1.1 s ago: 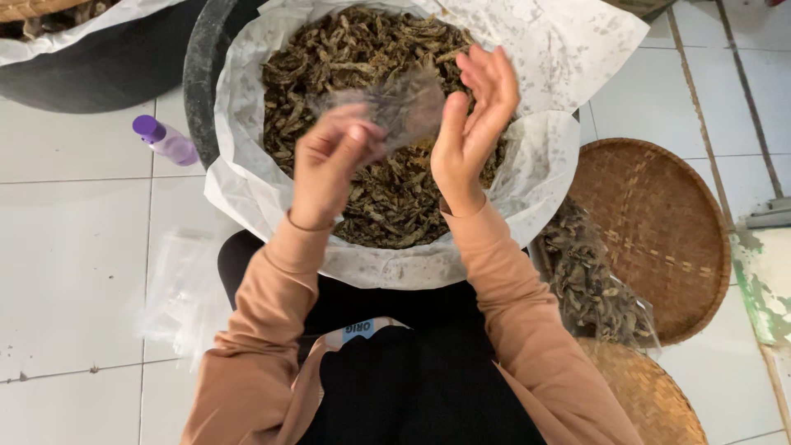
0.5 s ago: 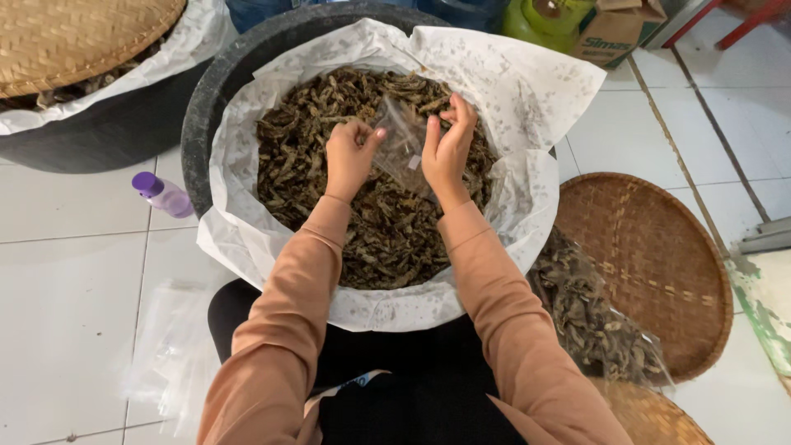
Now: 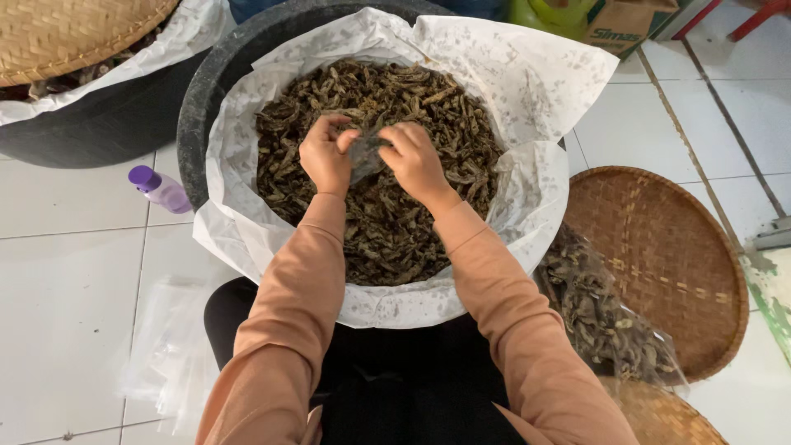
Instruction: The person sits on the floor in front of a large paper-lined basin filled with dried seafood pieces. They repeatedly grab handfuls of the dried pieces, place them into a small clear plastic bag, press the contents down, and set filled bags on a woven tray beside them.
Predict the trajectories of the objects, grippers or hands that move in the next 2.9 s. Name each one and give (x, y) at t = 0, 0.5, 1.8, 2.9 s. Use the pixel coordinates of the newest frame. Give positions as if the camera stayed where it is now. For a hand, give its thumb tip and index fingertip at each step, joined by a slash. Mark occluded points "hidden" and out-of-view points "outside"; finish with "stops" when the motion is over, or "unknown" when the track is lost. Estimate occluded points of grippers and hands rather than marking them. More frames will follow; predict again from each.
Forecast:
small clear plastic bag: (367, 152) (348, 100) (328, 121) (352, 123)
left hand: (364, 129)/(345, 123) (356, 138)/(323, 108) (274, 114)/(315, 109) (301, 129)/(334, 135)
right hand: (382, 152)/(382, 150) (385, 156)/(356, 127) (370, 186)/(341, 150) (397, 97)/(386, 65)

